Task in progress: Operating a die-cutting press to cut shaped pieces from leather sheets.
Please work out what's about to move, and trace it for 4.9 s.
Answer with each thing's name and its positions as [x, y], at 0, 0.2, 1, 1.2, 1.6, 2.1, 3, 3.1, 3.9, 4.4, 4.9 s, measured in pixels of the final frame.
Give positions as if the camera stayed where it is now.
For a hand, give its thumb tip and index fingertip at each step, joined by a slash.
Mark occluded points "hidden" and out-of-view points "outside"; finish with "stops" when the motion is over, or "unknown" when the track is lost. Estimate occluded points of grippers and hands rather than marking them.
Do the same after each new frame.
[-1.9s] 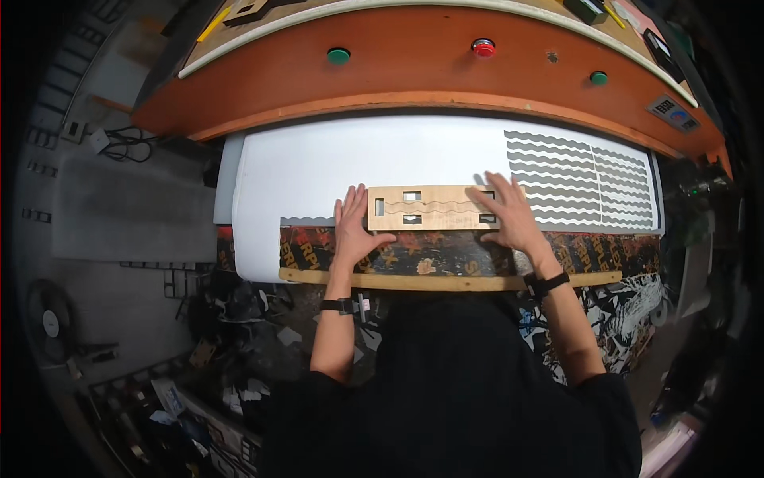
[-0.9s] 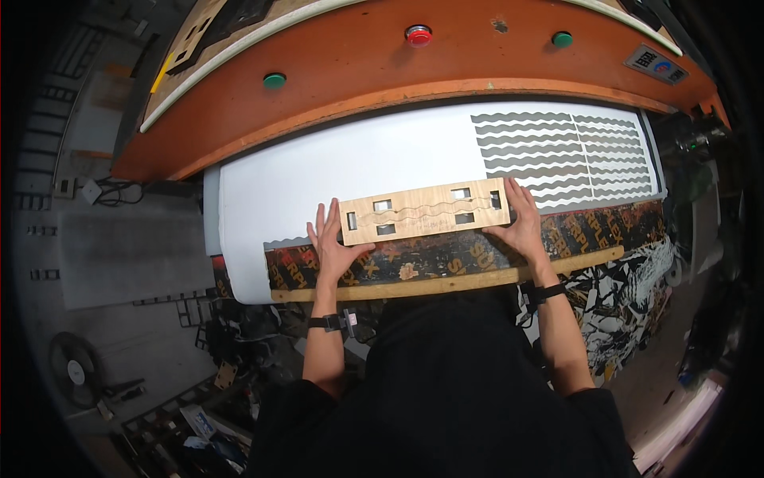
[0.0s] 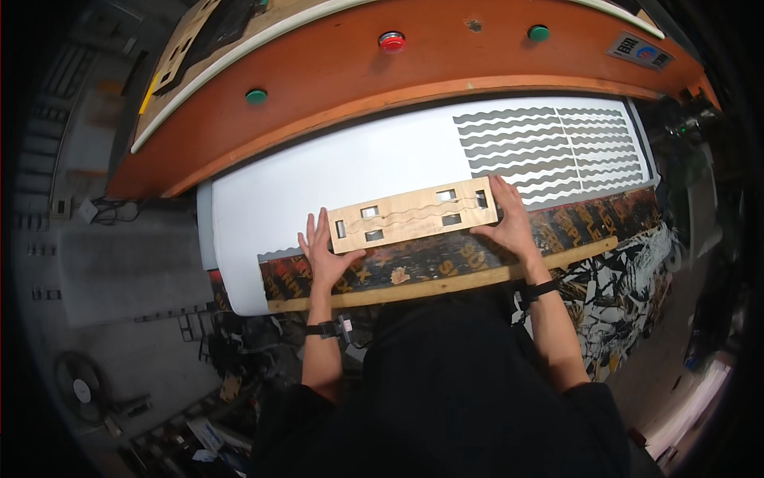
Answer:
wooden cutting die: [413, 214] [402, 215] [402, 212] [401, 217] [400, 225] [400, 225] [400, 225] [400, 225] [400, 225] [400, 225] [398, 232]
black sliding tray with wooden handle: [420, 262] [420, 262] [420, 262] [420, 262] [416, 270] [419, 247] [406, 233] [406, 233] [413, 217] [409, 226] [419, 257]
large white leather sheet: [349, 168] [349, 168] [349, 168] [349, 168] [349, 168] [349, 168] [349, 168] [349, 168] [349, 168] [349, 168] [321, 225]
left hand: [365, 253]/[335, 216] [353, 257]/[320, 219] [351, 259]/[315, 221] [355, 265]/[314, 224] [339, 298]/[335, 304] [343, 281]/[340, 286] [309, 213]/[262, 186] [322, 218]/[277, 187] [370, 259]/[345, 226] [371, 262]/[349, 240] [331, 208]/[318, 189]
right hand: [473, 231]/[489, 175] [459, 232]/[475, 176] [459, 234]/[473, 175] [462, 238]/[475, 178] [502, 256]/[514, 261] [503, 235]/[511, 236] [512, 125]/[552, 97] [517, 148]/[556, 116] [463, 240]/[473, 193] [462, 248]/[480, 209] [444, 230]/[440, 187]

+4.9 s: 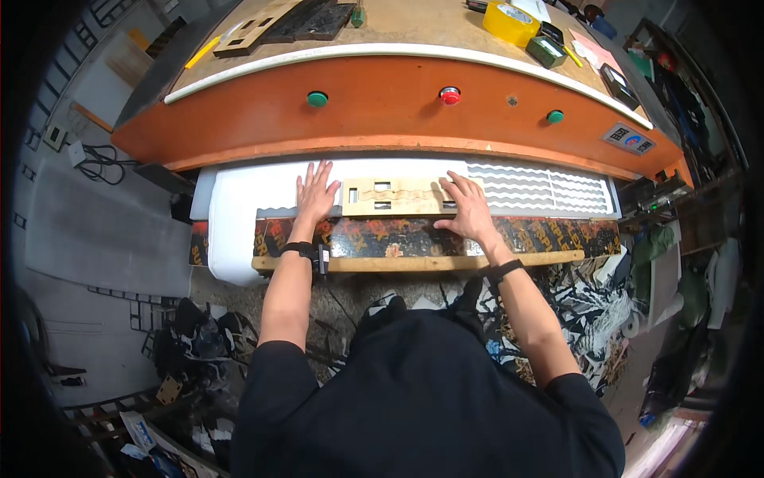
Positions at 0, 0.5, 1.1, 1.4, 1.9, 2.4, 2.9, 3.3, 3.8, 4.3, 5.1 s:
wooden cutting die: [408, 196] [413, 171] [472, 115] [439, 122] [441, 124] [424, 127] [415, 172] [414, 182] stops
large white leather sheet: [334, 180] [359, 130] stops
wavy white leather strip: hidden hidden [475, 140] [434, 143] [398, 180] [414, 253] [410, 246] stops
left hand: [337, 182]/[329, 164] [342, 189]/[326, 167] [383, 197]/[366, 180] [450, 178]/[439, 169] [384, 196]/[388, 196] [392, 253]/[396, 250] [353, 215]/[334, 195] [361, 226]/[334, 173] [361, 224]/[339, 175] stops
right hand: [439, 222]/[445, 179] [451, 218]/[460, 171] [495, 173]/[467, 168] [460, 182]/[452, 173] [457, 185]/[461, 163] [452, 187]/[461, 157] [443, 210]/[436, 176] [440, 216]/[434, 184] [440, 216]/[432, 179] [463, 220]/[483, 177] [467, 221]/[487, 183]

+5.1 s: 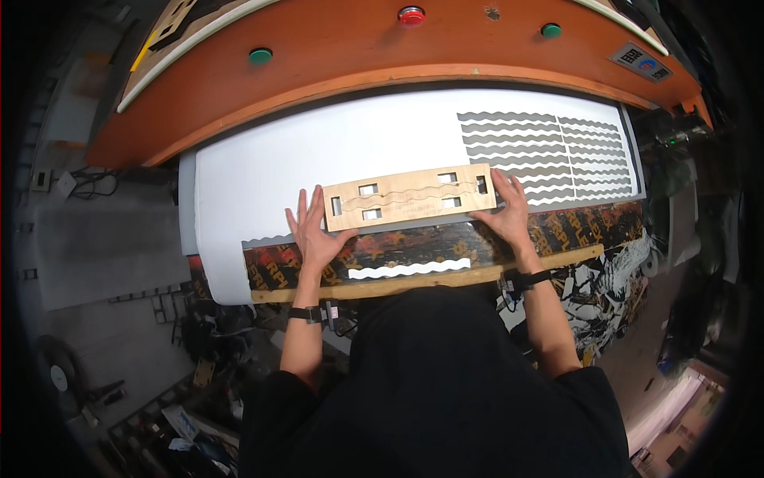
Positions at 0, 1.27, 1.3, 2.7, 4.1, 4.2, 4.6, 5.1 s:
wooden cutting die: [411, 196] [395, 189] [393, 187] [384, 180] hidden hidden hidden hidden
black sliding tray with wooden handle: [411, 250] [411, 250] [411, 250] [402, 239] [400, 189] [400, 189] [402, 192] [403, 204]
large white leather sheet: [340, 148] [340, 148] [340, 148] [249, 243] hidden hidden hidden hidden
left hand: [358, 232]/[324, 189] [336, 226]/[305, 185] [333, 228]/[302, 187] [330, 216]/[297, 181] [318, 221]/[281, 190] [336, 237]/[304, 201] [340, 243]/[309, 208] [347, 247]/[313, 218]
right hand: [471, 214]/[492, 170] [453, 206]/[474, 160] [451, 207]/[472, 160] [440, 200]/[460, 150] [516, 153]/[528, 135] [490, 179]/[510, 156] [466, 226]/[488, 175] [468, 227]/[492, 190]

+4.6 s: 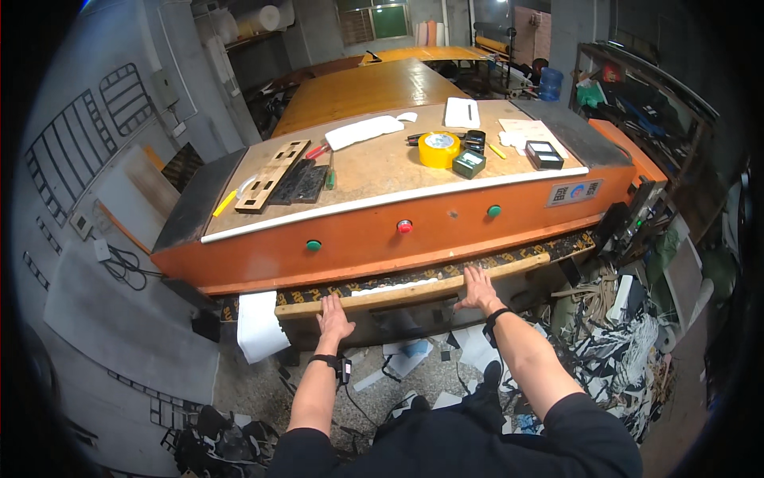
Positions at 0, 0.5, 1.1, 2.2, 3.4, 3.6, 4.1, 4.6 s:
wooden cutting die: hidden hidden [394, 273] [447, 207] [408, 255] [402, 266] stops
black sliding tray with wooden handle: [401, 280] [401, 283] [402, 312] stops
large white leather sheet: hidden hidden [295, 289] [354, 256] stops
wavy white leather strip: hidden hidden hidden [406, 287] [404, 318] stops
left hand: [353, 325]/[333, 293] [358, 323]/[335, 299] [328, 294]/[324, 278] [363, 283]/[358, 272] [372, 328]/[370, 325] [358, 305]/[343, 286] [369, 301]/[344, 267] [368, 298]/[339, 266]
right hand: [454, 308]/[466, 267] [455, 306]/[470, 276] [434, 284]/[443, 275] [455, 247]/[448, 227] [428, 274]/[423, 248] [416, 280]/[406, 258] [417, 285]/[404, 263] [429, 286]/[426, 241]

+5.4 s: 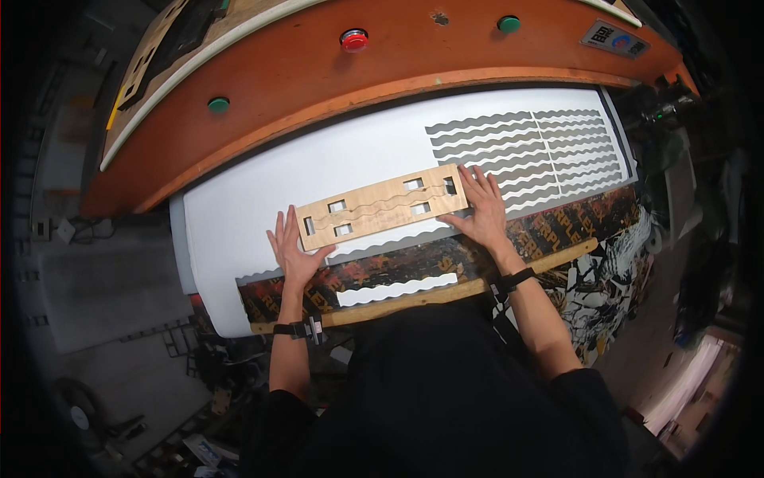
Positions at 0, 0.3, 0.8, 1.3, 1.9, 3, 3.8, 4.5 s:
wooden cutting die: [382, 207] [382, 209] [373, 206] [374, 212] [393, 205] [389, 189] hidden hidden
black sliding tray with wooden handle: [396, 272] [396, 272] [396, 272] [396, 272] [402, 274] [400, 248] [393, 246] [391, 215]
large white leather sheet: [314, 173] [314, 173] [314, 173] [314, 173] [306, 201] [257, 242] [232, 304] [232, 304]
left hand: [333, 247]/[301, 209] [333, 248]/[300, 209] [325, 250]/[290, 211] [326, 256]/[289, 220] [346, 244]/[310, 209] [338, 233]/[299, 208] [289, 231]/[231, 209] [335, 264]/[302, 239]

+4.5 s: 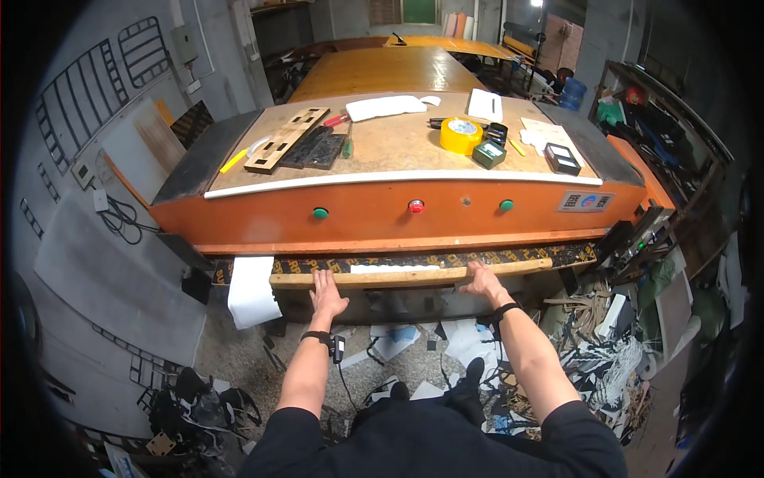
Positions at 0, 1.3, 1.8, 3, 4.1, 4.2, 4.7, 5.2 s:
wooden cutting die: hidden [395, 254] [403, 254] [492, 221] [397, 246] stops
black sliding tray with wooden handle: [402, 263] [400, 302] stops
large white leather sheet: [252, 290] [297, 264] [337, 245] [355, 218] stops
wavy white leather strip: hidden hidden hidden [417, 249] [401, 315] stops
left hand: [347, 299]/[329, 269] [330, 260]/[331, 250] [340, 251]/[334, 238] [386, 262]/[383, 258] [363, 277]/[338, 241] stops
right hand: [459, 290]/[468, 263] [426, 274]/[431, 252] [416, 273]/[412, 236] [506, 232]/[482, 231] [412, 264]/[403, 241] [413, 265]/[404, 242] [416, 267]/[406, 243] [444, 262]/[457, 223]

